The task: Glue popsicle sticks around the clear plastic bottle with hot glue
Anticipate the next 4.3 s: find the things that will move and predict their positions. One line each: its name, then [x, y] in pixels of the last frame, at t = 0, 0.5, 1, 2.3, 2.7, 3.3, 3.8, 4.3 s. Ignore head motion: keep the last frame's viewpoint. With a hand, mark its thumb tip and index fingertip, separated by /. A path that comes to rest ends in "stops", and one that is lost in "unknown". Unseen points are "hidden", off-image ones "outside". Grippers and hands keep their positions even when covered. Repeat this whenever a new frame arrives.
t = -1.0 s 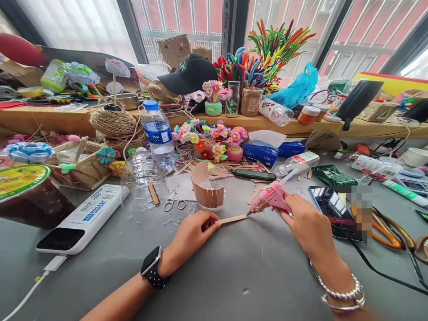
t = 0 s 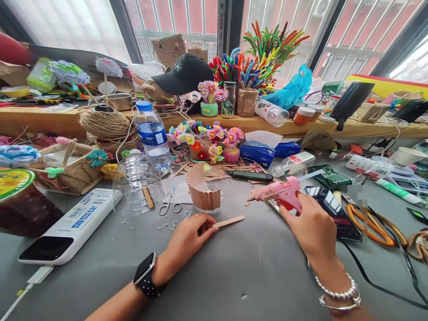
pink hot glue gun: [281, 192] [255, 202] [251, 204] stops
right hand: [281, 202]/[291, 197] [260, 212]/[265, 208] [261, 215]/[261, 206] stops

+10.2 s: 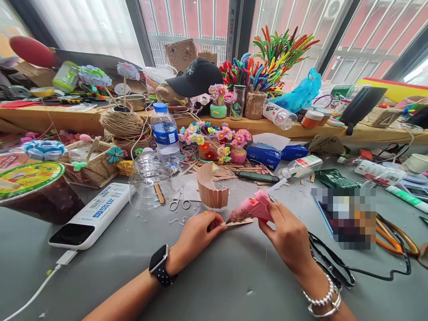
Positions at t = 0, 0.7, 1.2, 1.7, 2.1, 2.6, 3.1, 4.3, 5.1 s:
pink hot glue gun: [256, 206] [256, 205] [256, 205] [258, 205] [258, 205] [259, 204] [263, 203] [280, 195] [275, 198]
left hand: [224, 226]/[222, 226] [224, 226]/[222, 226] [224, 226]/[222, 226] [225, 226]/[222, 225] [225, 226]/[222, 225] [225, 226]/[222, 225] [225, 226]/[222, 226] [224, 226]/[222, 225] [228, 234]/[222, 237]
right hand: [263, 214]/[265, 206] [265, 214]/[264, 205] [266, 213]/[264, 205] [268, 213]/[266, 204] [268, 213]/[267, 204] [269, 213]/[268, 204] [273, 212]/[271, 204] [278, 205]/[288, 206] [273, 205]/[283, 202]

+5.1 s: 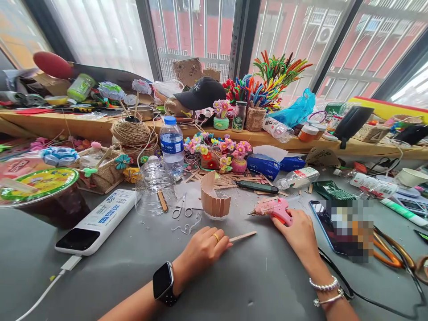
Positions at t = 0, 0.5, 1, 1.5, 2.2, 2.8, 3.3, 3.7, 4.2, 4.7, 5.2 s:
wooden popsicle stick: [241, 236] [241, 234] [239, 234] [233, 241] [243, 228] [249, 223] [272, 201] [263, 184] [249, 219] [241, 229] [241, 232]
clear cut plastic bottle covered with popsicle sticks: [216, 198] [216, 198] [216, 198] [216, 198] [216, 198] [215, 193] [225, 218] [226, 232] [226, 233] stops
left hand: [230, 243]/[224, 246] [227, 244]/[226, 243] [224, 243]/[228, 240] [226, 249]/[232, 246] [227, 245]/[230, 241] [232, 203]/[224, 205] [230, 203]/[224, 206] [241, 200]/[241, 204] [241, 190]/[241, 193] stops
right hand: [273, 215]/[283, 212] [272, 215]/[284, 212] [255, 231]/[255, 225] [240, 248]/[232, 247] [244, 245]/[238, 245] [251, 235]/[247, 238] [286, 206]/[289, 205] [278, 174]/[283, 174] [255, 192]/[263, 202] [244, 200]/[253, 210] [241, 204]/[250, 212]

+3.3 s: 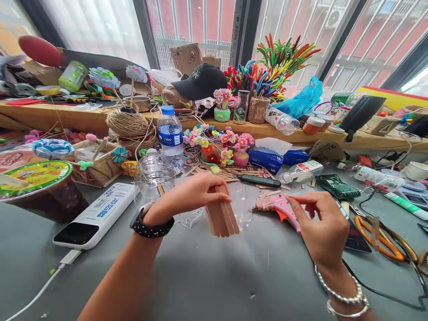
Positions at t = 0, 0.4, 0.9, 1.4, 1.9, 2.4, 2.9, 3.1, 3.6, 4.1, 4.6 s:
wooden popsicle stick: [276, 195] [267, 178] [252, 214] [243, 224] [243, 227] stops
clear cut plastic bottle covered with popsicle sticks: [226, 212] [228, 227] [228, 228] [230, 229] stops
left hand: [231, 197]/[226, 201] [243, 195]/[243, 198] [243, 184]/[243, 187] [243, 183]/[243, 187] [244, 183]/[244, 189] [242, 184]/[242, 191] [242, 187]/[242, 194] [243, 186]/[242, 195] [242, 186]/[243, 194] [243, 186]/[243, 194] [241, 182]/[242, 195]
right hand: [290, 200]/[294, 199] [284, 168]/[288, 167] [258, 186]/[266, 196] [246, 194]/[255, 204] [243, 198]/[252, 206] [242, 199]/[253, 206] [243, 199]/[253, 205] [242, 199]/[252, 206] [242, 200]/[250, 206] stops

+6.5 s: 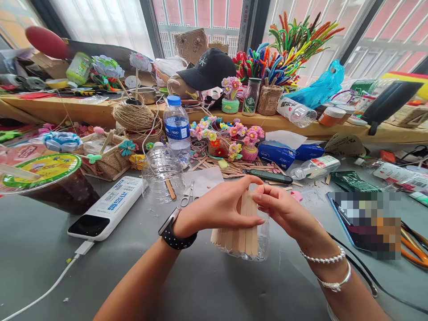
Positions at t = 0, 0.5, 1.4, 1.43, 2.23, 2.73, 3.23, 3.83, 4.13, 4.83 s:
wooden popsicle stick: [255, 229] [255, 230] [268, 201] [270, 197] [253, 192] [251, 194] [254, 193] [254, 194] [253, 194] [248, 186]
clear cut plastic bottle covered with popsicle sticks: [241, 229] [241, 230] [258, 200] [260, 196] [244, 187] [241, 186] [242, 186] [243, 187] [242, 187] [239, 183]
left hand: [264, 223]/[266, 189] [265, 225]/[266, 188] [239, 179]/[226, 163] [236, 181]/[226, 168] [242, 208]/[237, 180] [240, 209]/[232, 179] unknown
right hand: [253, 197]/[259, 202] [251, 205]/[259, 213] [270, 182]/[270, 190] [273, 180]/[271, 186] [257, 188]/[264, 198] [252, 190]/[259, 200] [246, 204]/[244, 201] [246, 202]/[245, 202] [245, 201]/[246, 204] [244, 194]/[258, 165]

